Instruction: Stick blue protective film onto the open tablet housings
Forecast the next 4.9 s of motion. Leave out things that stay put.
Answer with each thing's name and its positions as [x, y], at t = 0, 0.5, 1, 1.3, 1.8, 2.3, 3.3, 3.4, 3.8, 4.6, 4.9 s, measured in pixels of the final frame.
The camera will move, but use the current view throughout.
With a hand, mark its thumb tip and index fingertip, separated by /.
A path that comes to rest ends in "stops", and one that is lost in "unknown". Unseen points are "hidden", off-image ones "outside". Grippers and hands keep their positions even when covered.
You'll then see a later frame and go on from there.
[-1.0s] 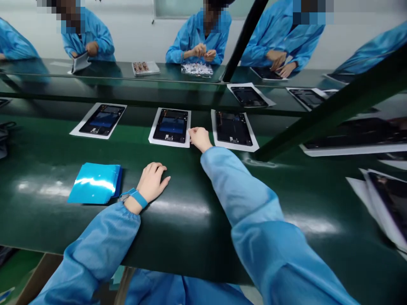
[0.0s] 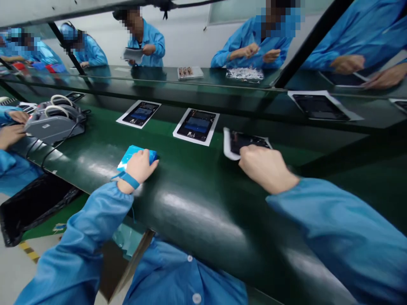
open black tablet housing on white sheet: [248, 144] [229, 195] stops
translucent blue protective film: hidden [140, 160] [170, 182] [164, 189] [141, 157] [149, 178] [206, 218] [215, 207] [223, 191] [229, 193] [228, 192]
left hand: [157, 161]/[152, 158] [151, 163]/[144, 166] [169, 179]/[163, 183] [171, 191]/[162, 195] [132, 153]/[125, 159] [144, 174]/[137, 180] [205, 200]/[198, 200] [208, 192]/[207, 186] [198, 204]/[198, 199] [200, 209]/[199, 204] [200, 209]/[199, 204]
right hand: [247, 156]/[245, 158] [223, 228]/[216, 235] [164, 196]/[170, 178] [164, 198]/[168, 194] [172, 239]/[173, 240] unknown

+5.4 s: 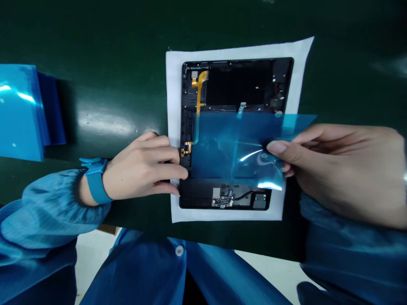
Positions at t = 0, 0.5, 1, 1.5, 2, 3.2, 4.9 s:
translucent blue protective film: [240, 148] [240, 148] [239, 147] [236, 144] [235, 144] [294, 206] hidden
left hand: [183, 191]/[182, 177] [184, 191]/[182, 176] [183, 189]/[182, 176] [182, 190]/[182, 175] [182, 191]/[182, 175] [175, 158]/[177, 137] unknown
right hand: [260, 145]/[276, 149] [258, 145]/[276, 148] [260, 144]/[275, 147] [260, 143]/[270, 142] [260, 142]/[269, 138] [210, 167]/[202, 131] [294, 136]/[265, 137]

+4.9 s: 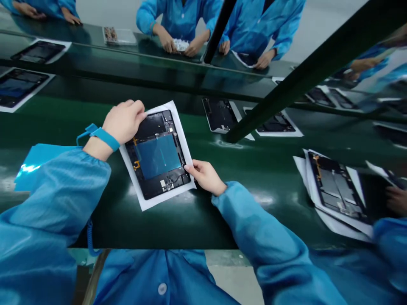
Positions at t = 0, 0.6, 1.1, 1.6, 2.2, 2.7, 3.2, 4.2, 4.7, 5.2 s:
open black tablet housing on white sheet: [158, 154] [125, 128] [102, 109] stops
open black tablet housing on white sheet: [221, 113] [221, 113] [198, 112] [196, 113] [161, 165] [164, 188] [165, 180] stops
translucent blue protective film: [158, 156] [121, 126] [101, 110] stops
translucent blue protective film: hidden hidden hidden hidden hidden [49, 174] [52, 172] [106, 220] [89, 204] [75, 190]
pale blue backing sheet: hidden hidden hidden hidden hidden hidden hidden [132, 207] outside hidden
left hand: [146, 113]/[144, 113] [152, 160]/[153, 152] [156, 160]/[156, 153] [154, 160]/[153, 151] [160, 165]/[160, 175] [141, 196]/[131, 199] [77, 169]/[66, 170] [130, 213]/[115, 220] unknown

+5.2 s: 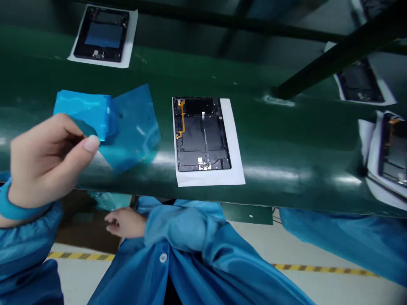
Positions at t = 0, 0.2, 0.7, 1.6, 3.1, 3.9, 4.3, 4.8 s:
translucent blue protective film: [124, 129] [146, 144] [213, 120] [217, 117] [207, 131] stops
left hand: [102, 145]/[83, 143] [137, 161]/[132, 167] [182, 157]/[186, 164] [196, 124]/[187, 129] [182, 155]/[179, 154] stops
right hand: [110, 216]/[112, 218] [144, 215]/[146, 208] [204, 163]/[195, 157] [226, 122]/[231, 124] [219, 134]/[223, 133] stops

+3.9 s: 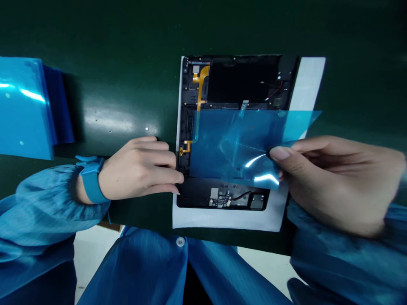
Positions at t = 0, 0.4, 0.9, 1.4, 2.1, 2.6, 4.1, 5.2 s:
translucent blue protective film: [240, 147] [241, 147] [240, 146] [240, 146] [236, 145] [235, 145] [234, 145] [229, 150]
left hand: [182, 191]/[180, 179] [183, 191]/[180, 180] [183, 190]/[180, 180] [183, 190]/[180, 180] [183, 191]/[180, 180] [182, 190]/[180, 179] [240, 166]/[255, 142] [165, 117]/[168, 105]
right hand: [266, 150]/[275, 151] [265, 150]/[275, 150] [266, 149]/[274, 149] [266, 149]/[274, 150] [262, 150]/[269, 147] [261, 151]/[268, 147] [353, 133]/[306, 150] [198, 188]/[204, 148]

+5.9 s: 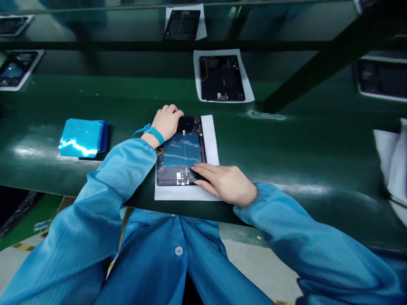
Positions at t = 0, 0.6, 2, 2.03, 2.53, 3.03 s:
open black tablet housing on white sheet: [181, 151] [182, 158] [104, 66] stops
open black tablet housing on white sheet: [221, 78] [221, 78] [221, 78] [221, 78] [199, 83] hidden
translucent blue protective film: [182, 150] [182, 158] [105, 67] stops
left hand: [178, 117]/[183, 117] [185, 121]/[183, 119] [159, 136]/[160, 134] [160, 136]/[160, 134] [161, 136]/[160, 132] [134, 132]/[131, 129]
right hand: [197, 180]/[193, 168] [208, 166]/[210, 151] [158, 84]/[163, 88] [166, 83]/[170, 86] [202, 82]/[208, 83] unknown

